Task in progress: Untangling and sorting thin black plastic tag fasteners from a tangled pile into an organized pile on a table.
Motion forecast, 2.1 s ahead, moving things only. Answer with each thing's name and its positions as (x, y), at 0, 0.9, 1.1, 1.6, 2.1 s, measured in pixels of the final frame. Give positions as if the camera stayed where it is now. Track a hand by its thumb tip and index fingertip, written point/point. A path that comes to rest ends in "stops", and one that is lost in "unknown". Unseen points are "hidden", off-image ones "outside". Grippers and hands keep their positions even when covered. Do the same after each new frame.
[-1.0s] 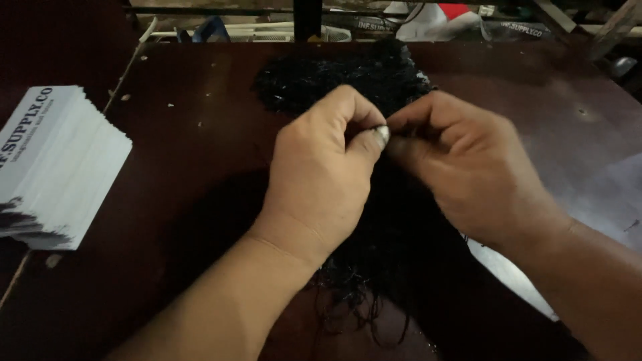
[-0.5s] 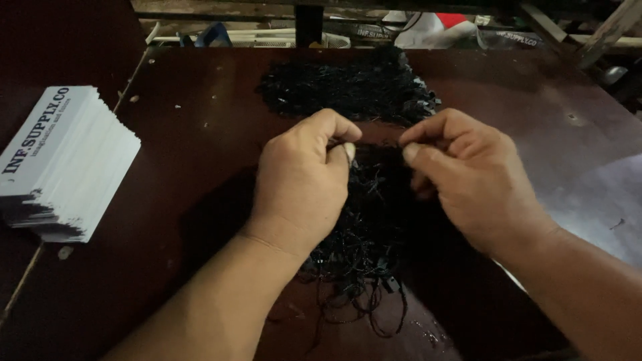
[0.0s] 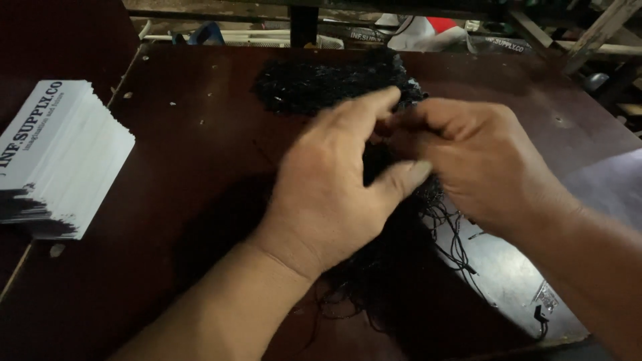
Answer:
thin black plastic tag fastener: (389, 134) (397, 119) (403, 121) (371, 105) (345, 96)
left hand: (420, 166)/(394, 93) (302, 143)/(301, 142) (427, 145)/(386, 69) (283, 102)/(289, 124) (266, 95)/(269, 110)
right hand: (392, 135)/(369, 129) (486, 105)/(482, 103) (424, 126)/(413, 125) (455, 106)/(454, 111) (417, 94)/(415, 99)

